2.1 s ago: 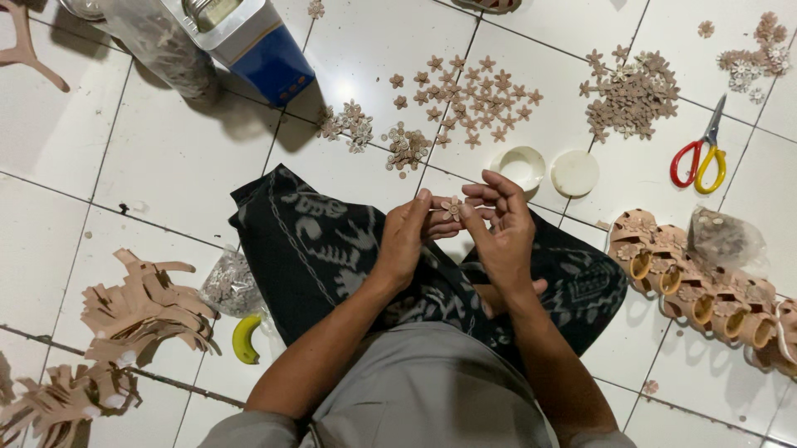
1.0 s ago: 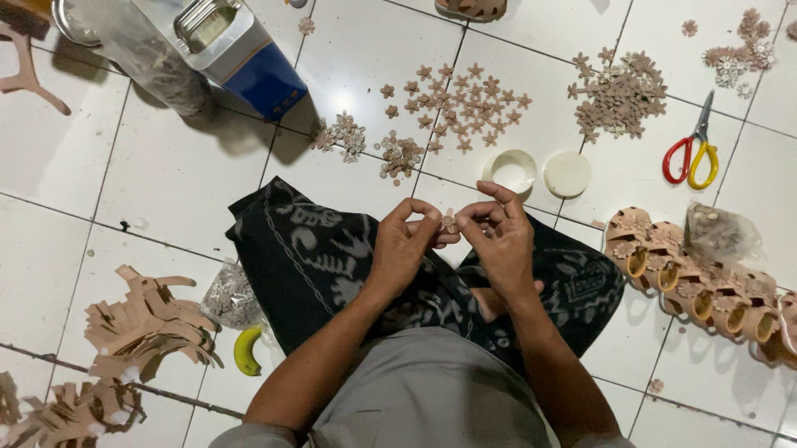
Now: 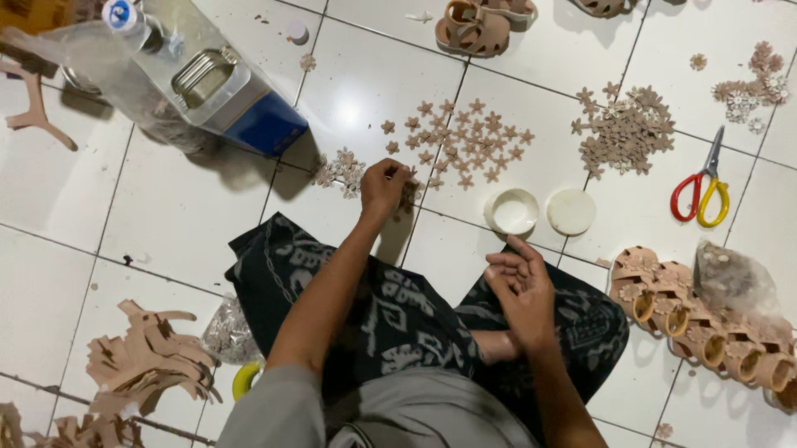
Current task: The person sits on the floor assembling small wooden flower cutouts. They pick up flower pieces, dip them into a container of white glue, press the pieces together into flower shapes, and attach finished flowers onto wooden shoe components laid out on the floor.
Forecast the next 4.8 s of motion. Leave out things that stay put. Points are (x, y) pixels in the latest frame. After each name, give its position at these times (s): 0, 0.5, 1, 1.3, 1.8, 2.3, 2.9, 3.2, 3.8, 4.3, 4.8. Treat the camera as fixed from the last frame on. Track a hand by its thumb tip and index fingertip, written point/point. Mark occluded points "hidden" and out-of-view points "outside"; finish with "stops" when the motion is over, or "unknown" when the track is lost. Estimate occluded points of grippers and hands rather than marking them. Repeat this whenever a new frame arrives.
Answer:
tan flower cutout: hidden hidden hidden hidden hidden hidden (342, 177) (365, 206) (449, 239) (459, 242) (467, 244)
left hand: (411, 161)/(409, 164) (392, 169)/(394, 162) (401, 197)/(401, 189) (387, 178)/(388, 158) (419, 226)/(429, 191) (346, 158)/(342, 148) (346, 174)/(346, 167) (361, 201)/(362, 196) (440, 234)/(448, 230) (446, 236)/(459, 240) (452, 240)/(469, 240)
right hand: (489, 271)/(509, 237) (489, 272)/(506, 244) (501, 263)/(515, 238) (514, 251)/(528, 229) (502, 254)/(516, 232) (518, 245)/(533, 223) (493, 228)/(511, 209) (490, 225)/(506, 210) (462, 247)/(476, 220) (477, 246)/(486, 224) (464, 261)/(467, 248)

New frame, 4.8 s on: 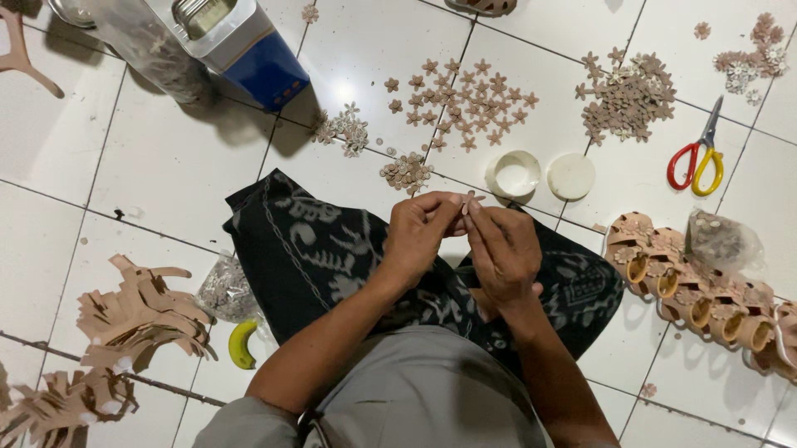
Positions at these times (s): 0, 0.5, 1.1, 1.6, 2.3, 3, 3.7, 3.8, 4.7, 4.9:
tan flower cutout: (471, 202) (470, 202) (454, 205) (444, 208) (458, 209) (434, 208) (383, 201) (390, 200) (448, 212) (453, 216)
left hand: (456, 198)/(472, 200) (455, 204)/(469, 207) (438, 204)/(453, 212) (430, 203)/(444, 209) (446, 208)/(460, 211) (420, 205)/(433, 210) (369, 201)/(385, 206) (376, 200)/(391, 204) (435, 210)/(450, 213) (440, 213)/(455, 218)
right hand: (468, 218)/(473, 202) (465, 219)/(469, 204) (504, 187)/(521, 170) (498, 195)/(516, 191) (462, 225)/(459, 206) (502, 213)/(524, 192) (429, 175)/(429, 148) (429, 176)/(427, 151) (495, 221)/(511, 194) (477, 228)/(502, 197)

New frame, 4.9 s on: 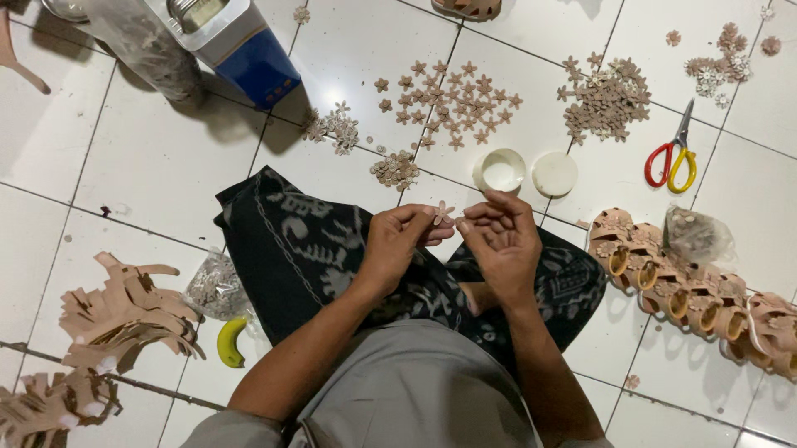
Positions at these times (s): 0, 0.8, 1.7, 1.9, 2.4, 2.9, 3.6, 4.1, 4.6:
tan flower cutout: (441, 213) (447, 218) (453, 225) (454, 230) (455, 229) (448, 221) (400, 82) (388, 74) (393, 69)
left hand: (428, 210)/(442, 215) (436, 219)/(449, 222) (444, 230)/(451, 228) (445, 229)/(451, 230) (442, 224)/(444, 226) (433, 221)/(436, 222) (396, 71)/(394, 76) (382, 74)/(381, 78) (389, 65)/(385, 69)
right hand: (464, 224)/(488, 193) (452, 228)/(475, 205) (465, 224)/(486, 195) (464, 227)/(484, 198) (462, 229)/(477, 196) (464, 226)/(480, 195) (467, 239)/(478, 220) (459, 256)/(476, 233) (461, 255)/(476, 234)

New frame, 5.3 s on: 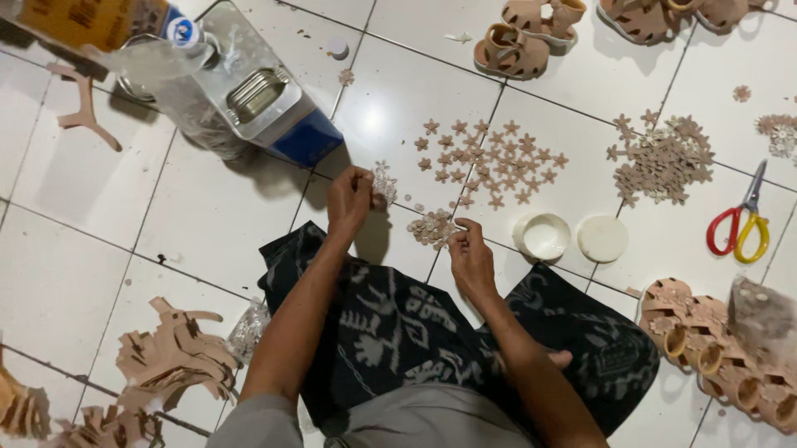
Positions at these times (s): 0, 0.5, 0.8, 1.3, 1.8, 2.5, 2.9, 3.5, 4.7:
tan flower cutout: hidden hidden (393, 195) (451, 241) (442, 253) (454, 259) (482, 266) (484, 270) (462, 265)
left hand: (375, 164)/(378, 173) (402, 190)/(400, 185) (406, 186)/(403, 181) (444, 246)/(449, 242) (436, 252)/(442, 250) (446, 255)/(455, 258) (469, 260)/(481, 261) (475, 268)/(486, 268) (451, 261)/(464, 267)
right hand: (449, 233)/(455, 215) (503, 257)/(518, 238) (495, 260)/(512, 237) (463, 246)/(479, 213) (518, 242)/(535, 220) (529, 249)/(538, 246) (491, 287)/(490, 273) (489, 293)/(487, 273) (521, 242)/(541, 231)

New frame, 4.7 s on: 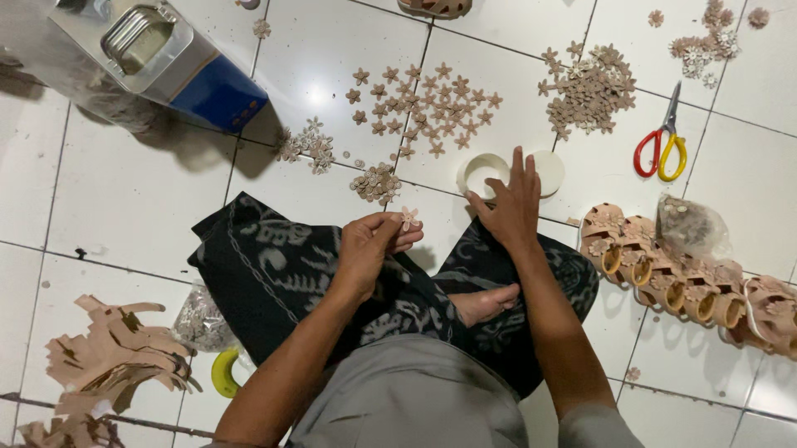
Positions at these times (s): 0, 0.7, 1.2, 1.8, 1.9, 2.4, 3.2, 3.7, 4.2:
tan flower cutout: (408, 219) (418, 217) (399, 212) (361, 194) (363, 194) (407, 198) (434, 215) (439, 219) (443, 223)
left hand: (396, 215)/(411, 221) (410, 216)/(424, 218) (390, 209)/(403, 211) (345, 190)/(360, 192) (351, 190)/(366, 194) (394, 195)/(410, 198) (425, 210)/(441, 209) (428, 214)/(444, 213) (423, 218)/(445, 222)
right hand: (465, 190)/(484, 177) (430, 236)/(423, 220) (453, 221)/(461, 205) (391, 179)/(397, 148) (395, 182)/(401, 155) (448, 216)/(465, 186) (450, 218)/(471, 187) (443, 226)/(467, 196) (460, 220)/(476, 187)

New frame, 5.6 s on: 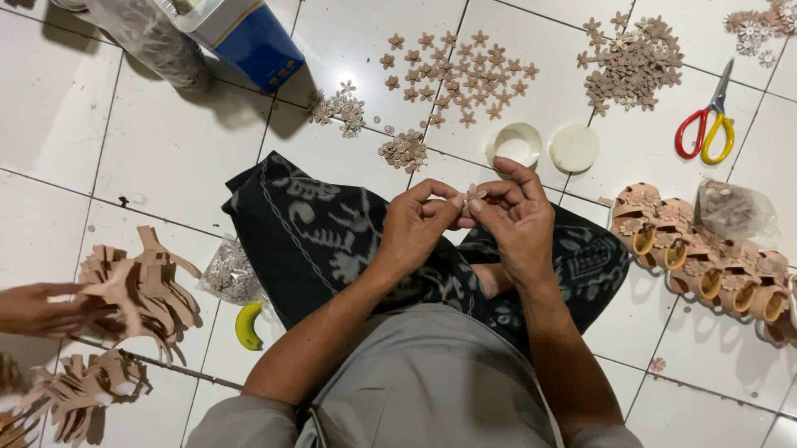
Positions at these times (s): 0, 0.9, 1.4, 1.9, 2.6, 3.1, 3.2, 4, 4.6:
tan flower cutout: (472, 198) (460, 209) (436, 174) (398, 86) (395, 78) stops
tan flower cutout: hidden hidden hidden hidden hidden hidden hidden (416, 157) (448, 202)
left hand: (459, 199)/(461, 200) (452, 202)/(454, 206) (423, 173)/(427, 176) (406, 74)/(403, 81) (370, 75)/(367, 75) (336, 93)/(335, 93) (339, 98)/(338, 92) (414, 166)/(416, 155) (436, 205)/(447, 187)
right hand: (476, 202)/(496, 163) (470, 204)/(487, 166) (478, 199)/(484, 176) (474, 228)/(485, 206) (474, 230)/(483, 208) (472, 219)/(480, 198) (471, 219)/(479, 198) (449, 195)/(452, 180) (457, 199)/(460, 175)

